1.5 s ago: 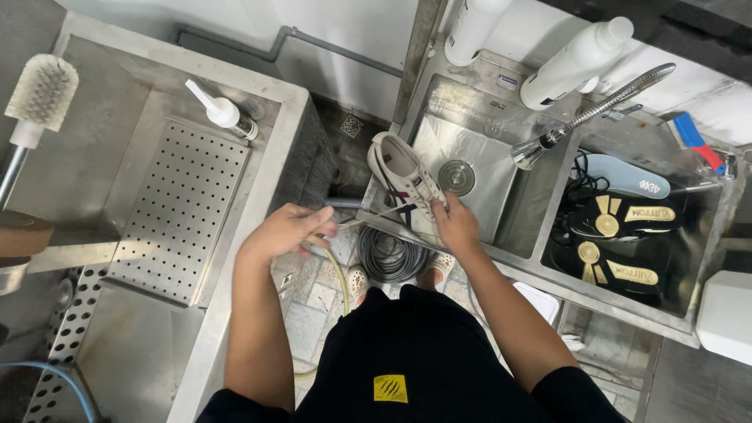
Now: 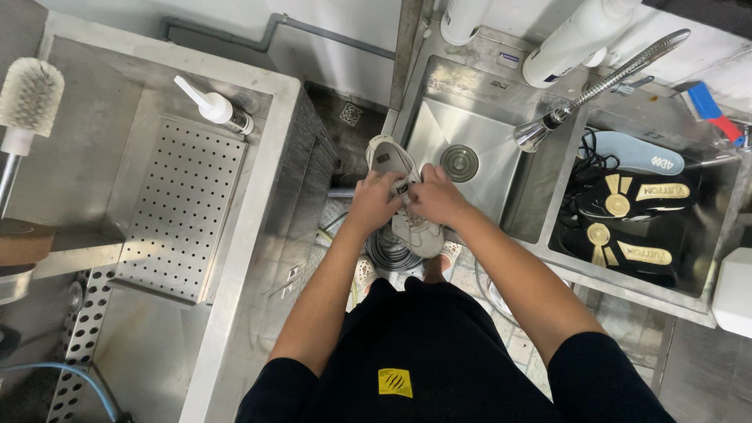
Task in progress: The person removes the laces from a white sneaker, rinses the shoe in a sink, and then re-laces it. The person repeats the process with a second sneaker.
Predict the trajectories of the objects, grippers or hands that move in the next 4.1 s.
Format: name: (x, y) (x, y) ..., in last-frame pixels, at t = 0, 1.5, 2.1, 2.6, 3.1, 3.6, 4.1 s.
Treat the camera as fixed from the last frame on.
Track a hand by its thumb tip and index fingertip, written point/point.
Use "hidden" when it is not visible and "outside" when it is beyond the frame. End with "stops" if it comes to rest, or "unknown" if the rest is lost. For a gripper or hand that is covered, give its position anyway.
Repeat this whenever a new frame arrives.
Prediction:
white sneaker with navy and red stripes: (403, 197) (387, 189) (389, 188) (378, 179) (385, 194) stops
off-white shoelace: (411, 214) (427, 198) (404, 208) (398, 202) (393, 208) (392, 207) (399, 214)
left hand: (399, 200)/(402, 175) (382, 192)/(393, 163) (388, 212)/(390, 201) (391, 206)/(386, 188) (374, 210)/(382, 181) (376, 201)/(384, 183) (372, 198)/(379, 181)
right hand: (412, 209)/(416, 199) (530, 172)/(525, 187) (440, 213)/(450, 207) (399, 214)/(402, 190) (398, 214)/(398, 211) (387, 222)/(395, 210) (422, 240)/(419, 232)

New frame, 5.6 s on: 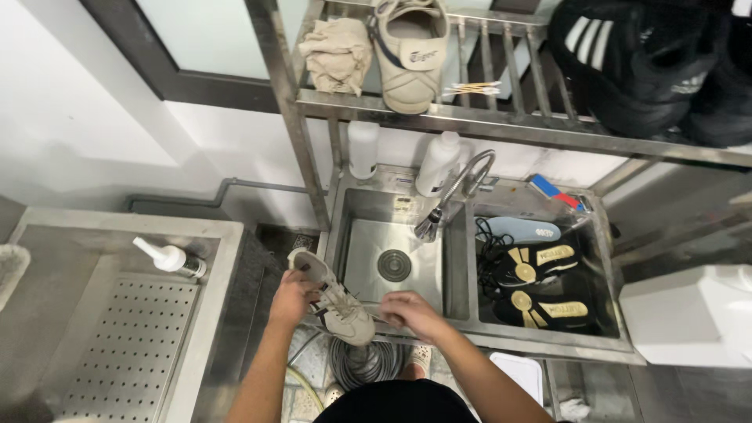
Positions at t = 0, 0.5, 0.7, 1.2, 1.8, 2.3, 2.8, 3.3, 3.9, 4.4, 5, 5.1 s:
off-white shoelace: (353, 305) (358, 315) (361, 320) (351, 312) (333, 292) (344, 303) (347, 298) (339, 299) (339, 303) (355, 305) (348, 305) (348, 305)
left hand: (317, 299)/(319, 283) (313, 312)/(318, 295) (307, 309)/(311, 294) (317, 308)/(311, 298) (326, 312)/(313, 299) (323, 309)/(312, 300) (342, 298)/(329, 295) (343, 306)/(333, 302) (348, 315)/(351, 318) (367, 315)/(366, 320) (345, 308)/(331, 303) (342, 306)/(329, 303)
right hand: (377, 309)/(375, 317) (415, 305)/(418, 318) (424, 298)/(422, 308) (392, 321)/(405, 322) (331, 317)/(338, 300) (351, 352)/(349, 338) (357, 305)/(364, 291) (357, 287)/(357, 286) (362, 295)/(364, 292) (370, 294)/(371, 292) (367, 303)/(366, 299) (364, 308)/(364, 301)

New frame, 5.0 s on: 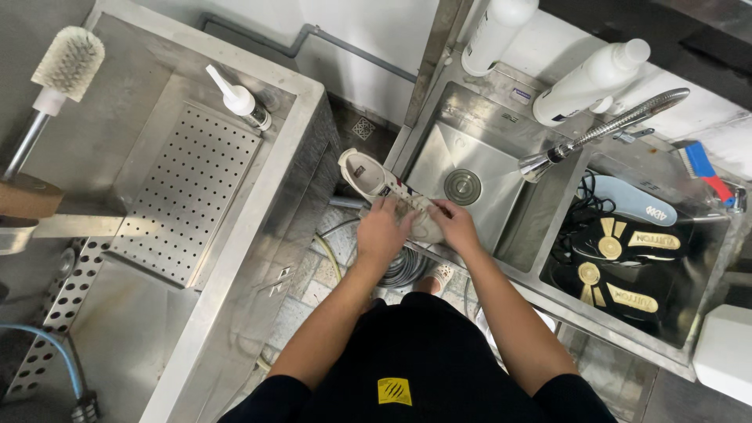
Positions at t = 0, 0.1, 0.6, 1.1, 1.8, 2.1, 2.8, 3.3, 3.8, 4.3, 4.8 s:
white sneaker with navy and red stripes: (391, 196) (392, 195) (387, 203) (387, 202) (385, 200) (386, 200) (383, 195) (375, 176) (371, 177) (372, 188) (369, 188)
off-white shoelace: (414, 207) (413, 207) (408, 221) (409, 228) (399, 211) (401, 212) (400, 219) (406, 199) (446, 202) (462, 218) (399, 209)
left hand: (414, 213)/(400, 202) (409, 209)/(396, 200) (404, 251)/(405, 238) (404, 228)/(404, 226) (387, 213)/(389, 191) (387, 218)/(388, 200) (373, 206)/(375, 195) (367, 187)/(368, 171) (362, 189)/(363, 170) (364, 203)/(372, 190) (403, 206)/(378, 192)
right hand: (431, 209)/(430, 204) (428, 214)/(428, 206) (423, 220)/(429, 213) (432, 213)/(436, 209) (410, 228)/(406, 215) (412, 227)/(412, 220) (412, 234)/(413, 236) (456, 234)/(447, 230) (566, 212)/(538, 220) (553, 224)/(549, 244) (416, 253)/(412, 248)

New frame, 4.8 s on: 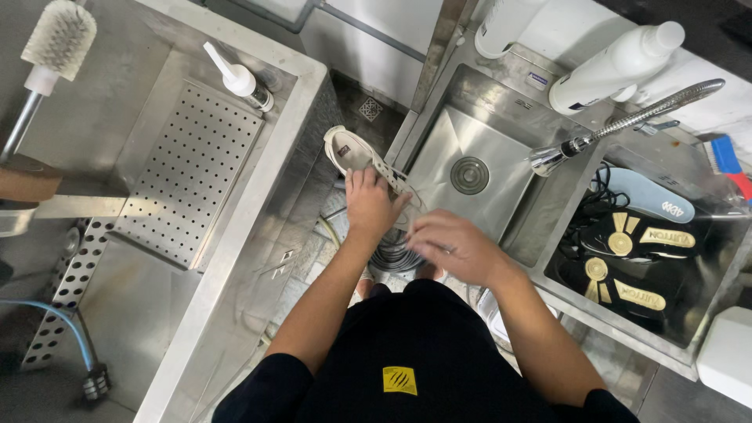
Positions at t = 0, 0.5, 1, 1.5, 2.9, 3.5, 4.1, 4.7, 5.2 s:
white sneaker with navy and red stripes: (374, 176) (379, 183) (374, 188) (375, 191) (382, 190) (380, 189) (373, 189) (376, 197) (388, 191)
off-white shoelace: (405, 202) (394, 197) (386, 191) (384, 196) (485, 221) (408, 200) (403, 196) (401, 194) (427, 183)
left hand: (409, 195)/(383, 180) (392, 190)/(386, 184) (368, 179)/(364, 173) (382, 195)/(380, 179) (361, 202)/(385, 172) (392, 195)/(386, 185) (400, 184)/(398, 195) (356, 183)/(371, 174) (355, 176)/(364, 170)
right hand: (422, 249)/(418, 243) (414, 214)/(422, 187) (417, 209)/(415, 190) (403, 193)/(410, 192) (614, 221)/(620, 214) (417, 270)/(407, 260) (402, 203)/(415, 195) (416, 196)/(417, 194) (500, 183)/(501, 162)

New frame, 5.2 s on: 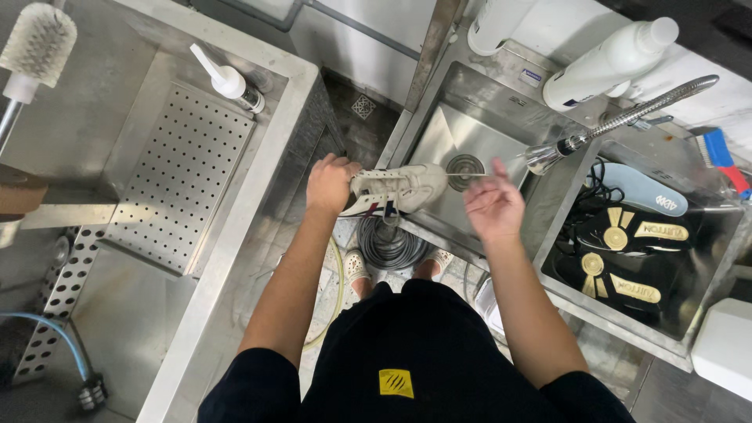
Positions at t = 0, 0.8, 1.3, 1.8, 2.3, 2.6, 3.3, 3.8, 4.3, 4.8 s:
white sneaker with navy and red stripes: (383, 189) (368, 191) (377, 193) (385, 195) (390, 196) (383, 199) (377, 185) (375, 186) (386, 189) (384, 189)
off-white shoelace: (423, 180) (438, 181) (406, 193) (415, 198) (421, 196) (425, 201) (510, 202) (562, 243) (428, 189) (426, 191)
left hand: (350, 175)/(358, 169) (345, 169)/(353, 168) (364, 178)/(369, 178) (362, 180)/(367, 178) (391, 218)/(384, 171) (373, 225)/(376, 196) (344, 205)/(337, 189) (338, 200)/(342, 182) (374, 209)/(377, 182) (390, 205)/(382, 184)
right hand: (496, 178)/(496, 157) (562, 221)/(569, 222) (410, 193)/(418, 194) (417, 199)/(422, 196) (425, 189)/(425, 189) (438, 188)/(441, 196) (642, 206)/(637, 217) (751, 274)/(749, 273) (422, 205)/(432, 192) (429, 212)/(428, 200)

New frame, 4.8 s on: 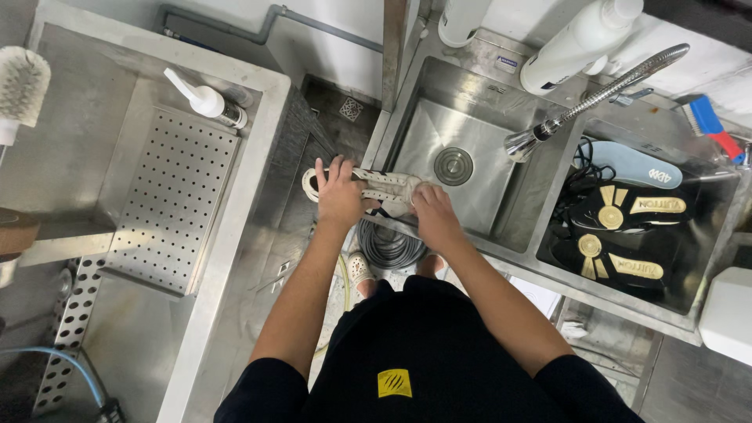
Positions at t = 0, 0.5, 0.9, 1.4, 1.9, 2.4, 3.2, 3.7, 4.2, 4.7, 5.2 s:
white sneaker with navy and red stripes: (369, 192) (367, 191) (368, 192) (368, 190) (370, 188) (367, 191) (366, 192) (368, 201) (346, 152) (250, 157) (440, 184)
off-white shoelace: (410, 190) (409, 188) (415, 184) (415, 176) (418, 178) (406, 191) (415, 182) (463, 155) hidden hidden hidden
left hand: (377, 208)/(367, 188) (375, 212)/(371, 190) (375, 214)/(373, 192) (374, 215)/(380, 197) (382, 208)/(381, 200) (383, 204)/(377, 196) (391, 206)/(380, 198) (366, 188)/(368, 188) (322, 173)/(322, 146) (239, 188)/(216, 163) (386, 195)/(386, 173)
right hand: (415, 211)/(413, 199) (412, 189)/(411, 166) (421, 185)/(420, 182) (418, 173)/(420, 172) (416, 176)/(419, 175) (406, 200)/(406, 193) (418, 184)/(415, 188) (473, 148)/(479, 145) (361, 275)/(355, 270) (302, 204)/(277, 213) (458, 205)/(447, 217)

